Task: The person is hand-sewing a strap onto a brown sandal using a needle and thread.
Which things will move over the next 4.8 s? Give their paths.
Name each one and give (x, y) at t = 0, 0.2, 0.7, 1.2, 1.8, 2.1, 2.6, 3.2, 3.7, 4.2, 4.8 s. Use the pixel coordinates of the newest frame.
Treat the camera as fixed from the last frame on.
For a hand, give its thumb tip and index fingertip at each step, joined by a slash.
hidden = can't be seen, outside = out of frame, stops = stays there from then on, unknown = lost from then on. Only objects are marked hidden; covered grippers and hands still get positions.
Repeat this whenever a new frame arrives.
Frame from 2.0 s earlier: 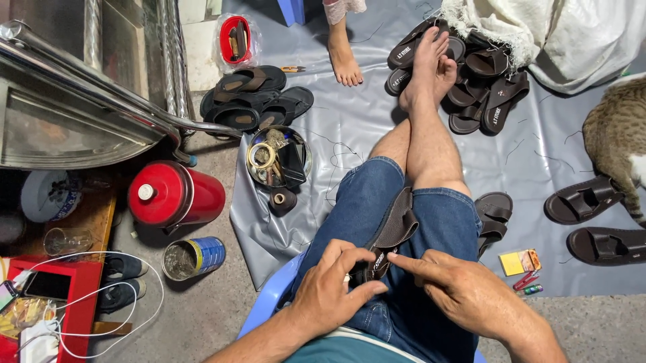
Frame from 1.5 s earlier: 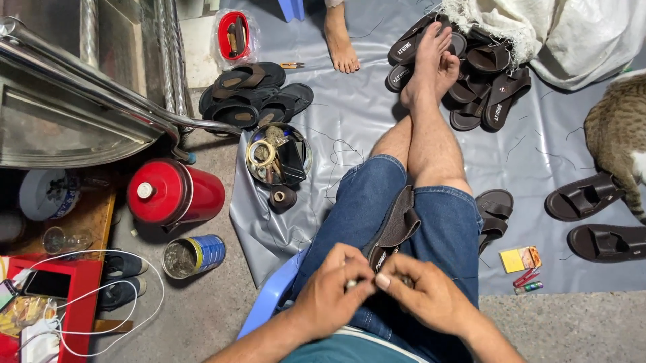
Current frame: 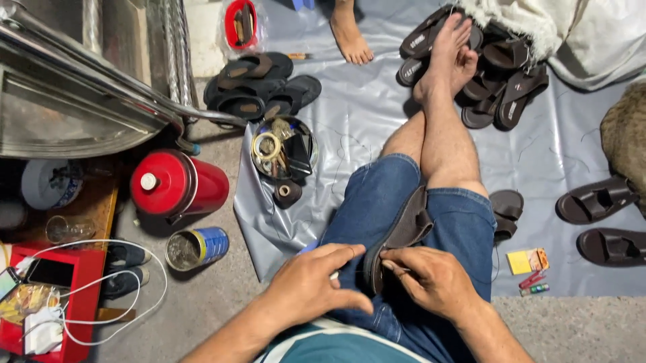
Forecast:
brown slide sandal: (400, 234) (400, 234) (405, 246) (410, 232) (406, 239) (407, 237) (405, 238) (407, 248) stops
sewing awl needle: (398, 269) (396, 275) (413, 264) (393, 276) (386, 282) hidden hidden hidden hidden (401, 292) (394, 291)
left hand: (369, 305)/(368, 256) (355, 277)/(369, 259) (348, 255)/(351, 249) (385, 297)/(389, 258) (378, 299)/(384, 263) (378, 297)/(384, 270) (379, 303)/(381, 267) (358, 319)/(361, 319) (372, 306)/(386, 290) (362, 293)/(371, 268) (385, 308)/(392, 271)
right hand: (475, 53)/(471, 27) (484, 51)/(473, 22) (471, 57)/(471, 32) (433, 229)/(414, 198) (418, 295)/(384, 278) (410, 304)/(384, 281) (398, 308)/(385, 287) (407, 310)/(388, 288) (408, 312)/(390, 290) (432, 314)/(405, 291) (427, 311)/(394, 288)

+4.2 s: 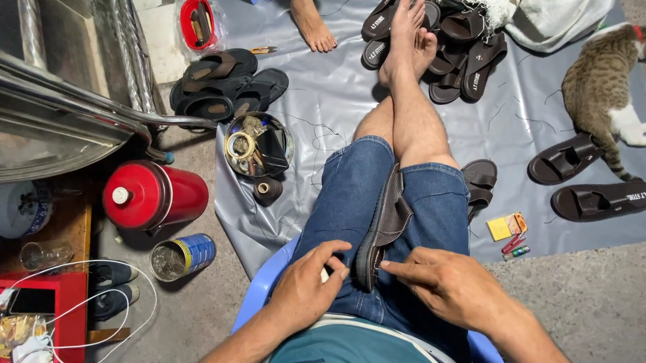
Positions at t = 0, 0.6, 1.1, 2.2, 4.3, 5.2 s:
sewing awl needle: (380, 267) (373, 267) (365, 268) hidden hidden (385, 265)
left hand: (341, 272)/(348, 248) (365, 284)/(368, 248) (367, 284)/(367, 247) (343, 269)/(339, 252) (337, 282)/(343, 276) (355, 287)/(347, 243)
right hand: (411, 284)/(382, 265) (405, 281)/(372, 264) (381, 276)/(371, 266) (377, 278)/(364, 262) (389, 289)/(382, 264) (371, 257)/(368, 252)

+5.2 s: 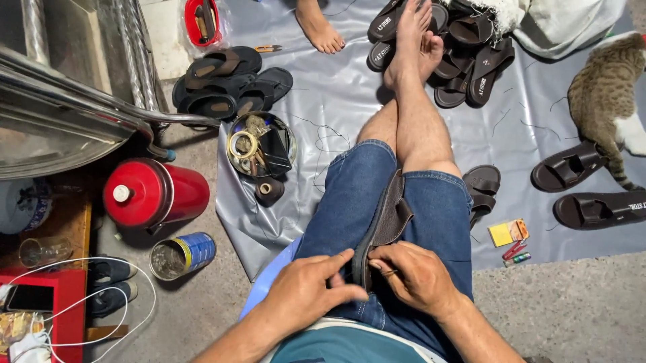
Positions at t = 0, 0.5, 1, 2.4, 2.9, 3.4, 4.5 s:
brown slide sandal: (385, 224) (385, 217) (381, 199) (427, 222) (427, 222) (427, 222) (401, 205)
sewing awl needle: (390, 272) (392, 265) (383, 262) hidden hidden hidden (409, 281)
black smartphone: (275, 152) (275, 152) (275, 152) (271, 131) (261, 132) (261, 159) (267, 173)
left hand: (360, 294)/(351, 249) (364, 286)/(360, 230) (340, 270)/(334, 221) (284, 136)/(254, 140) (273, 140)/(244, 135) (276, 162)/(246, 156) (379, 309)/(376, 251)
right hand: (376, 264)/(373, 258) (377, 268)/(370, 251) (371, 261)/(360, 239) outside (428, 20)/(429, 31) (423, 22)/(437, 7) (445, 217)/(447, 199)

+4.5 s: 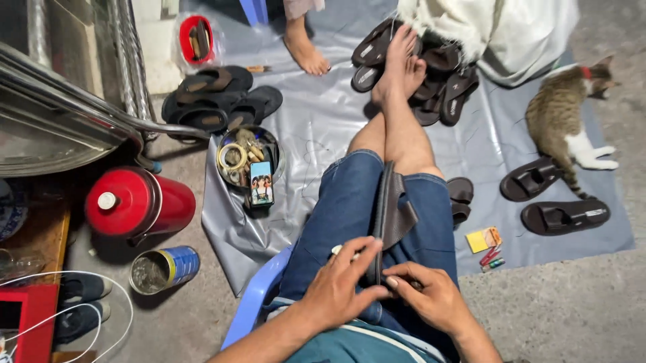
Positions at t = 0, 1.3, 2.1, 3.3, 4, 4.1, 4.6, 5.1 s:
brown slide sandal: (389, 222) (378, 235) (383, 234) (379, 231) (380, 230) (379, 232) stops
sewing awl needle: (406, 281) (375, 268) hidden (370, 266) (404, 277) (414, 279) (391, 282) (392, 270)
left hand: (386, 299)/(382, 244) (372, 287)/(374, 246) (372, 286)/(376, 253) (362, 278)/(359, 261) (383, 274)/(383, 270) (381, 273)/(383, 270) (374, 289)/(379, 284) (366, 282)/(368, 265)
right hand: (434, 220)/(433, 205) (405, 275)/(376, 265) (403, 281)/(377, 268) (384, 279)/(373, 265) (422, 290)/(395, 264) (404, 294)/(391, 264) (388, 288)/(383, 288) (537, 243)/(533, 233)

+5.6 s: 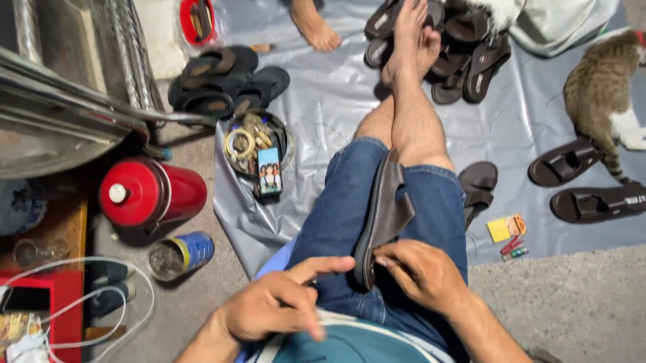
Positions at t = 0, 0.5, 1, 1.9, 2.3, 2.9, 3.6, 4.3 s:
sewing awl needle: (391, 262) (388, 269) (386, 261) (382, 267) (380, 270) hidden hidden hidden
left hand: (318, 322)/(326, 331) (351, 277)/(361, 260) (318, 241)/(321, 225) (376, 284)/(383, 250) (376, 284)/(383, 252) (397, 57)/(425, 10) (346, 273)/(358, 268) (343, 269)/(379, 260)
right hand: (380, 265)/(377, 260) (381, 267)/(378, 262) (409, 278)/(384, 258) (408, 287)/(382, 266) (395, 277)/(382, 265) (394, 282)/(375, 264) (384, 276)/(370, 262) (424, 289)/(389, 260)

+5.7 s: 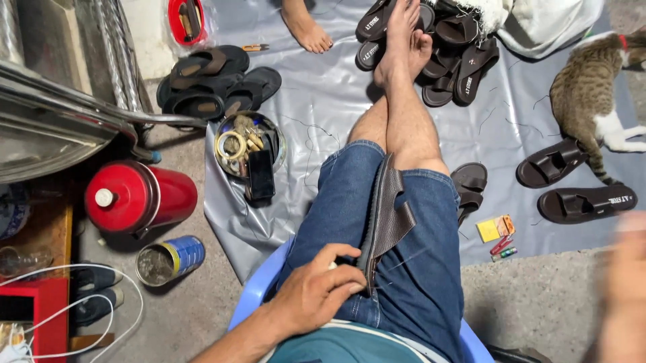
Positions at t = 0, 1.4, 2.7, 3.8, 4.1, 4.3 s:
left hand: (355, 285)/(361, 285) (279, 220)/(269, 224) (373, 279)/(378, 241) (357, 269)/(379, 244) (365, 268)/(368, 245) (352, 270)/(387, 252)
right hand: (633, 213)/(618, 221) (420, 278)/(394, 256) (388, 272)/(380, 261) (390, 279)/(375, 261) (388, 278)/(374, 261) (403, 284)/(382, 260)

